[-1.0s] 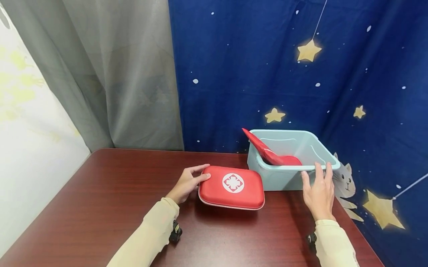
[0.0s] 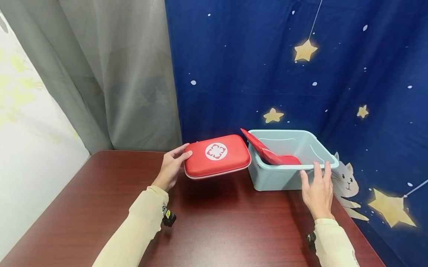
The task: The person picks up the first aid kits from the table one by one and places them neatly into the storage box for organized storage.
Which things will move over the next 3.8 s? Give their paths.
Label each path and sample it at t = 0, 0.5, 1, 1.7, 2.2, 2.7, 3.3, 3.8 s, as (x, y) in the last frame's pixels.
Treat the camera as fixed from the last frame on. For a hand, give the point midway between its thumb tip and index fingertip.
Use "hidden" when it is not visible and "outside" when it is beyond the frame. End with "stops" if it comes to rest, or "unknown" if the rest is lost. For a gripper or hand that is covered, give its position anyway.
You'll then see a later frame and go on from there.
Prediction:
red first aid case with white emblem: (217, 156) (220, 145) (229, 141) (241, 136) (250, 135) (258, 135) (264, 134) (269, 139)
left hand: (186, 148) (188, 138) (197, 133) (208, 127) (217, 125) (225, 124) (233, 121) (239, 124)

